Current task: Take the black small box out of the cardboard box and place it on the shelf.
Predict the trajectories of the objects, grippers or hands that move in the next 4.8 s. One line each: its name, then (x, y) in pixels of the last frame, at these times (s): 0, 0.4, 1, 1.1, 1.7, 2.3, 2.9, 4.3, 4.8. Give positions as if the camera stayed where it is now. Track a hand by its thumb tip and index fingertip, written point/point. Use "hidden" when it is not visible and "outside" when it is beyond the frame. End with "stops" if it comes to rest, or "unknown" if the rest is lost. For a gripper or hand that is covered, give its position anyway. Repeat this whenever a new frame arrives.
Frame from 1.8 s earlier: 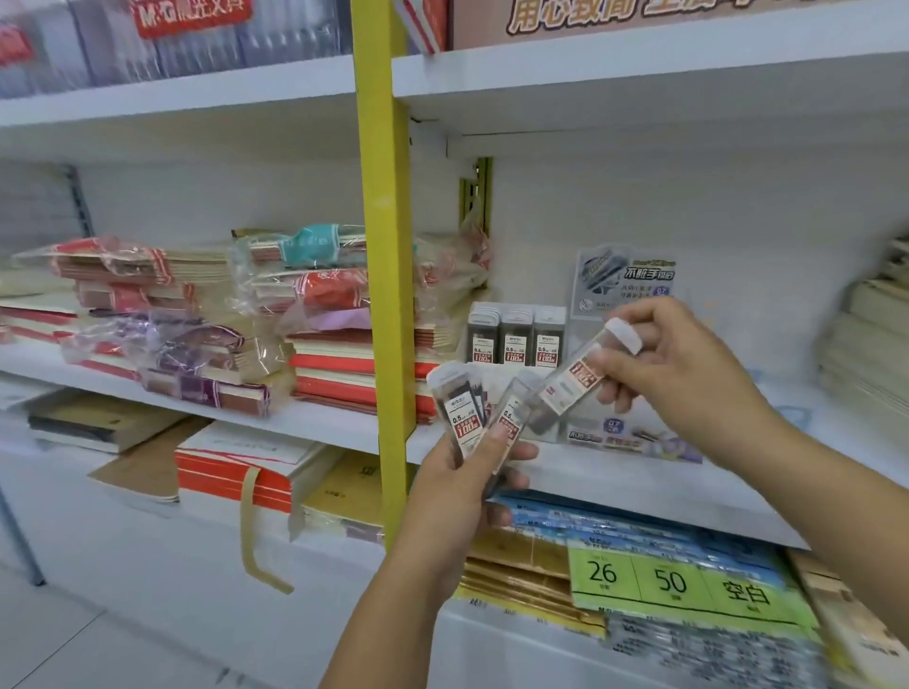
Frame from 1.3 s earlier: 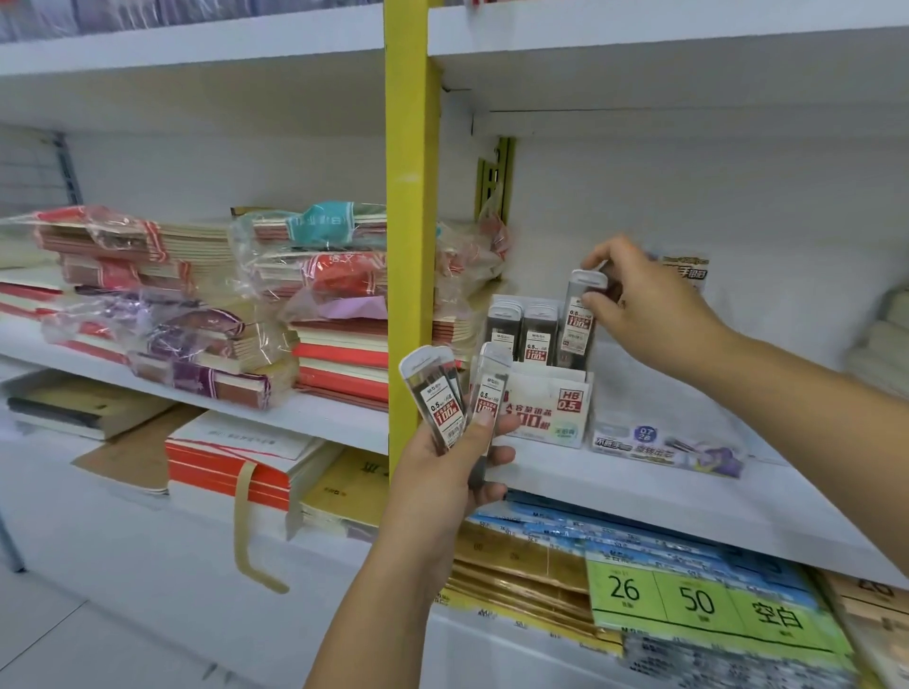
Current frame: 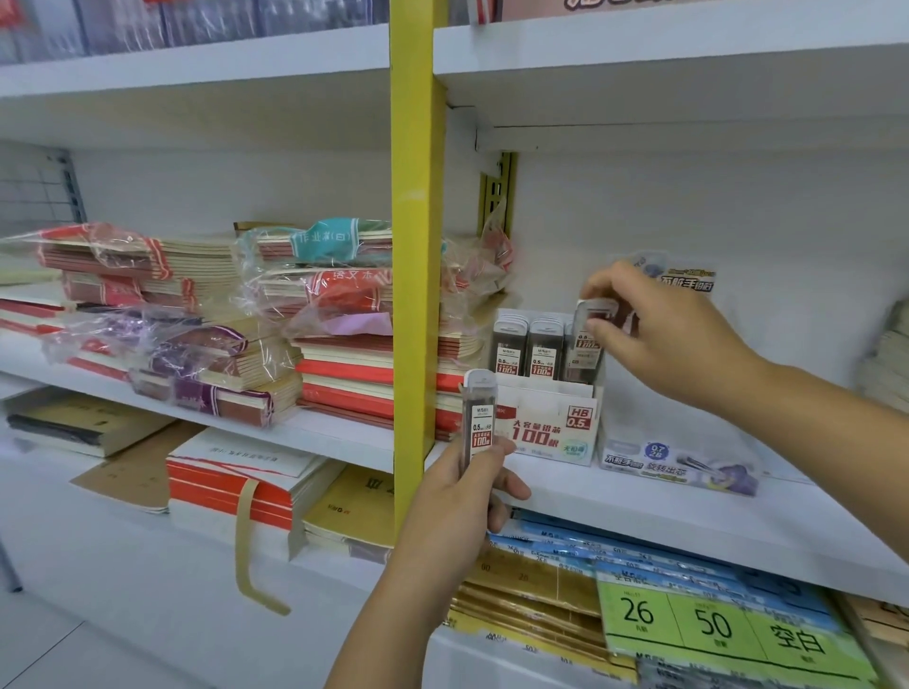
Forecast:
black pencil lead case: (588, 341) (579, 359) stops
black pencil lead case: (480, 423) (477, 422) (515, 426) (510, 421) (506, 349) (507, 352) hidden (504, 358) (504, 358)
black pencil lead case: hidden hidden (483, 433) (478, 432) (436, 426) (434, 425) (523, 336) (540, 355) (543, 360)
left hand: (498, 437)/(513, 433) (497, 433)/(506, 421) (527, 452)/(526, 433) (509, 439)/(519, 427) (431, 427)/(454, 422) (428, 430)/(446, 423) (480, 444)/(475, 410) (500, 463)/(486, 407) outside
right hand: (586, 322)/(584, 304) (578, 329)/(572, 318) (512, 399)/(498, 367) (508, 394)/(499, 377) (494, 334)/(497, 304) (520, 324)/(513, 296) (547, 308)/(545, 277) (543, 330)/(529, 290) outside

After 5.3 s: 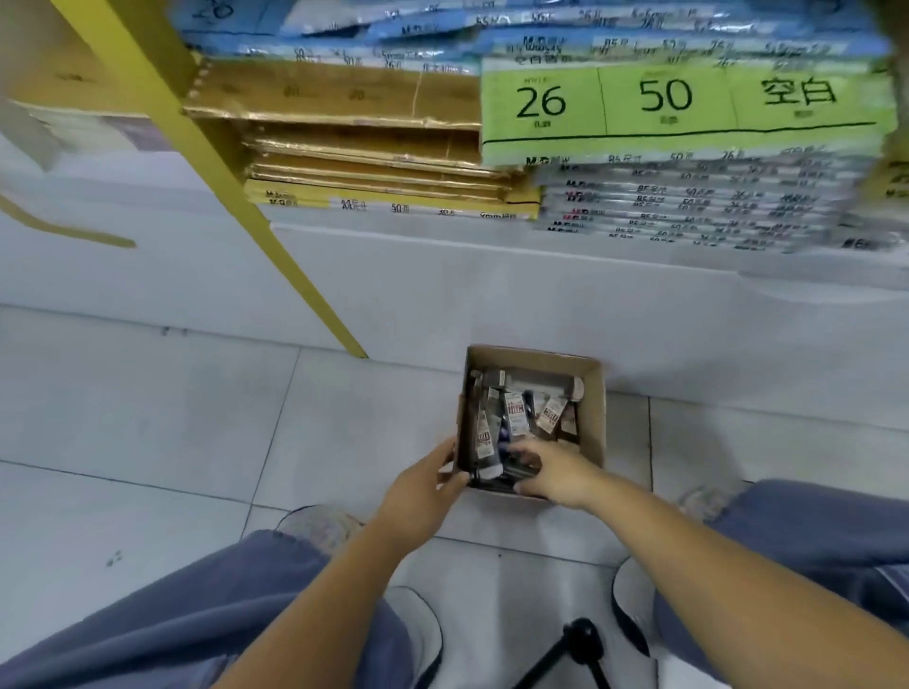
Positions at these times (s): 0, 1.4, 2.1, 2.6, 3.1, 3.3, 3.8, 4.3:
black pencil lead case: hidden hidden hidden (550, 458) (590, 268) (580, 16) outside hidden
left hand: (466, 470)/(464, 434) (463, 473)/(461, 434) (465, 475)/(466, 435) (518, 442)/(521, 364) (520, 241)/(517, 77) (463, 41)/outside (405, 93)/outside unknown
right hand: (513, 491)/(503, 447) (506, 494)/(511, 458) (525, 506)/(508, 460) (543, 458)/(530, 425) (638, 264)/(563, 76) unknown

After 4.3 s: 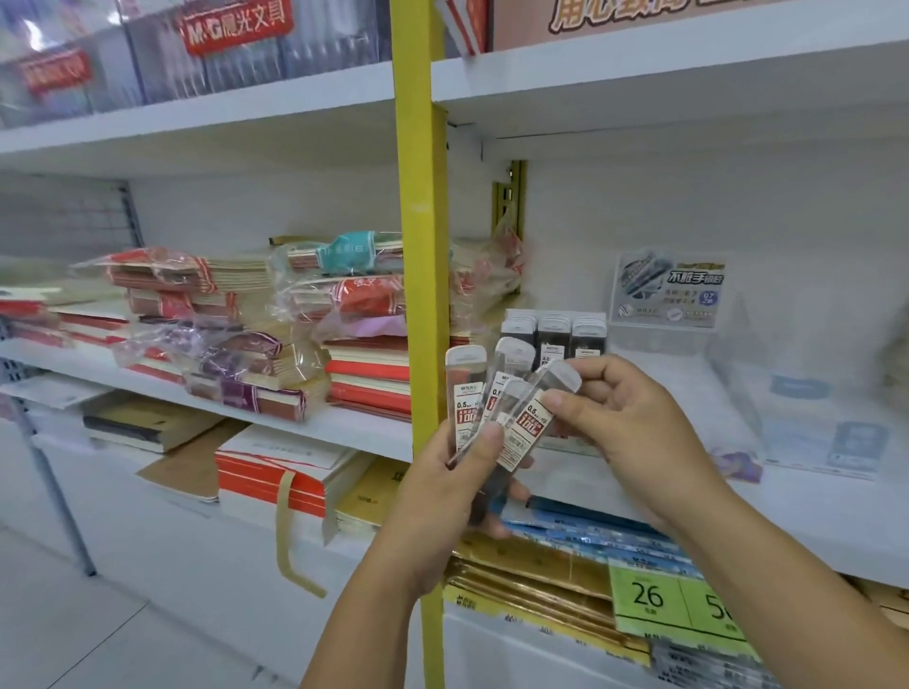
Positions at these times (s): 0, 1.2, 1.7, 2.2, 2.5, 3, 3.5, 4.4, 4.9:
black pencil lead case: (527, 423) (511, 351) hidden hidden hidden hidden hidden hidden hidden
black pencil lead case: (498, 391) (454, 387) (503, 361) (511, 345) (511, 354) stops
black pencil lead case: hidden (456, 425) (462, 427) (426, 429) (430, 439) (493, 443) (551, 344) hidden hidden
black pencil lead case: hidden (439, 374) (449, 371) (413, 381) (422, 389) (473, 396) (465, 407) (518, 382) (557, 338)
black pencil lead case: (466, 402) (408, 394) (413, 391) (378, 397) (386, 402) (434, 412) (432, 407) (464, 408) (456, 413)
left hand: (502, 428)/(512, 415) (456, 412)/(457, 393) (466, 408)/(472, 393) (420, 414)/(430, 401) (423, 422)/(435, 409) (472, 429)/(492, 419) (458, 421)/(472, 409) (489, 422)/(509, 420) (468, 424)/(495, 426)
right hand: (546, 398)/(549, 374) (533, 340)/(524, 302) (530, 336)/(524, 321) (519, 314)/(513, 295) (534, 320)/(524, 307) (520, 390)/(516, 383) (555, 305)/(552, 296) (532, 344)/(526, 320) (559, 316)/(560, 284)

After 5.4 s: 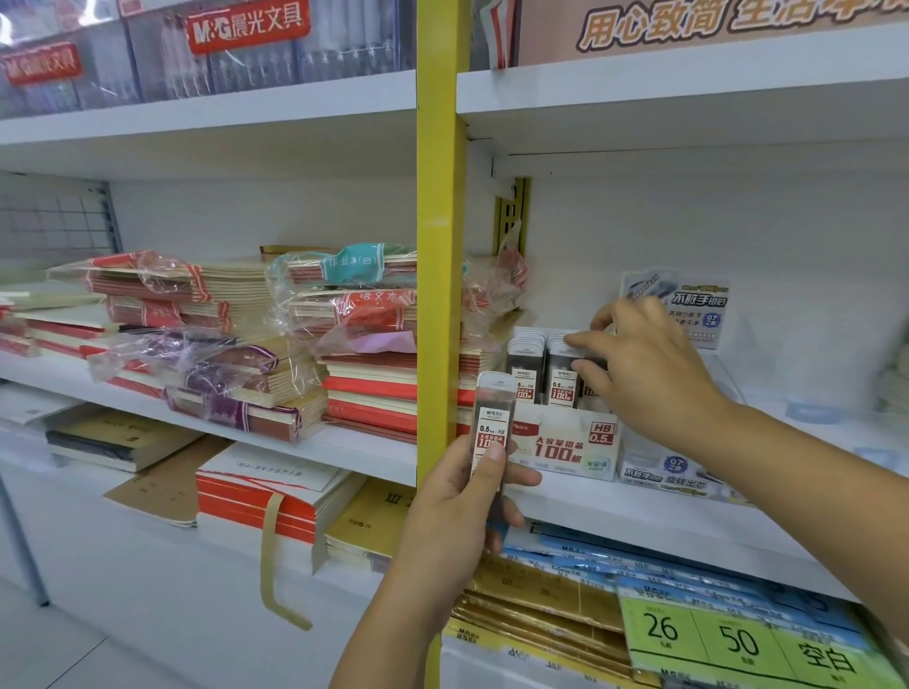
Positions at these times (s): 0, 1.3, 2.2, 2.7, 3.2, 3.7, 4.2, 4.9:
black pencil lead case: (491, 429) (568, 368) (562, 378) stops
left hand: (501, 440)/(521, 429) (563, 463)/(544, 394) (572, 551)/(566, 491) outside outside outside outside outside
right hand: (574, 355)/(569, 329) (578, 347)/(568, 320) (652, 460)/(626, 443) outside outside outside outside outside

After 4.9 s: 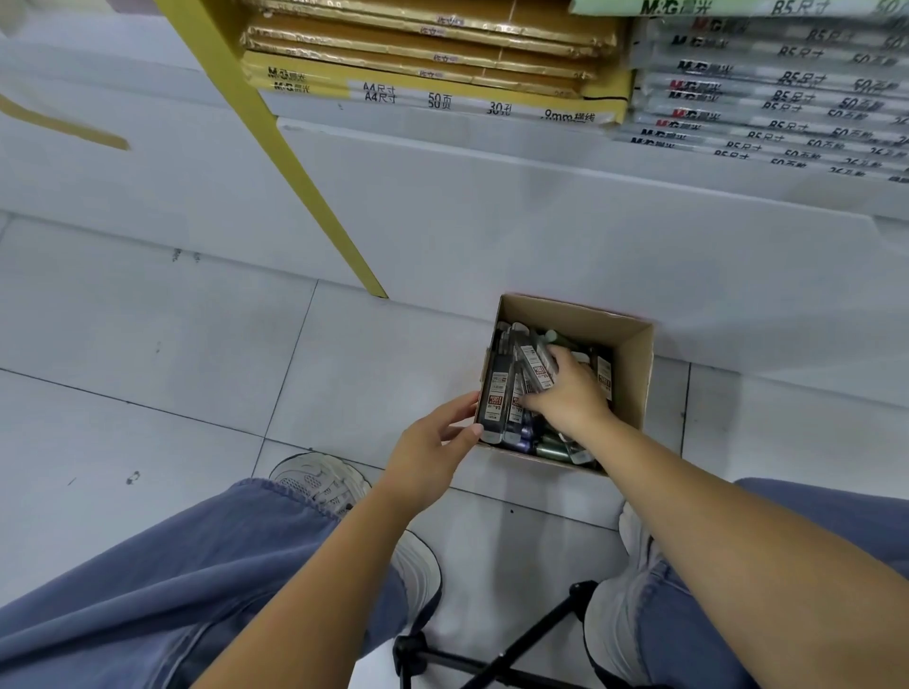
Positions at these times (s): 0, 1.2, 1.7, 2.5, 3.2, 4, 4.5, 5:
left hand: (476, 423)/(487, 389) (497, 234)/(466, 163) unknown
right hand: (516, 400)/(538, 349) (608, 362)/(572, 212) unknown

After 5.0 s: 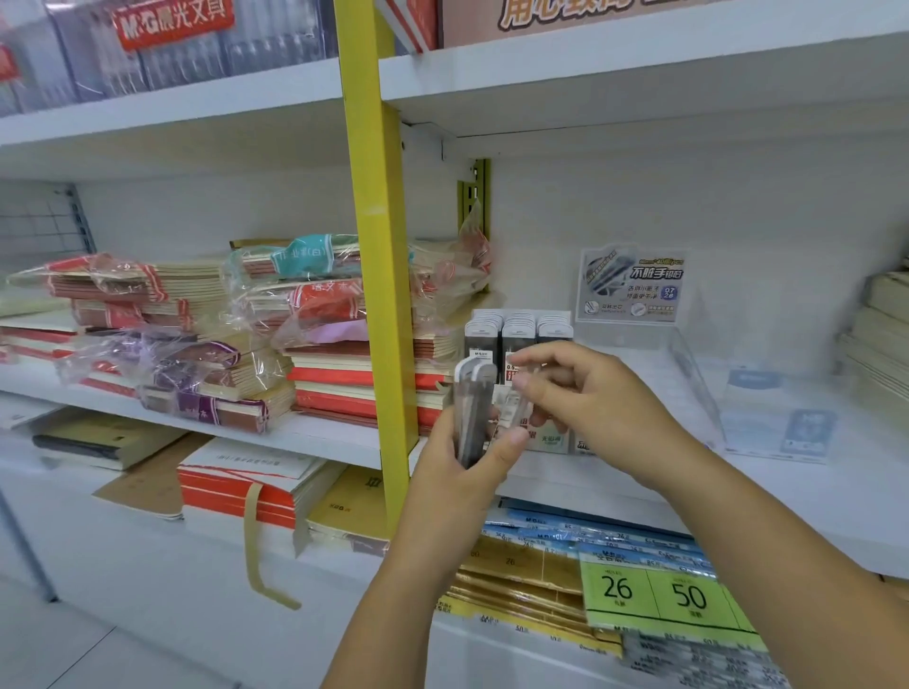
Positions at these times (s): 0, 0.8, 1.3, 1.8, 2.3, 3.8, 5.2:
black pencil lead case: (513, 405) (523, 387) (556, 354) (550, 359) hidden hidden hidden
black pencil lead case: (479, 412) (420, 402) (436, 406) (467, 410) (518, 404) (554, 357) hidden
black pencil lead case: (463, 408) (400, 400) (417, 405) (447, 407) (472, 413) (478, 408) (553, 358)
left hand: (523, 424)/(509, 398) (440, 400)/(453, 410) (439, 409)/(460, 420) (472, 411)/(489, 420) (492, 421)/(515, 427) (481, 417)/(489, 414) (515, 442)/(495, 375)
right hand: (514, 373)/(504, 357) (516, 390)/(509, 305) (557, 347)/(552, 308) (567, 333)/(552, 309) (555, 352)/(544, 339) (560, 334)/(543, 314) (568, 333)/(562, 315)

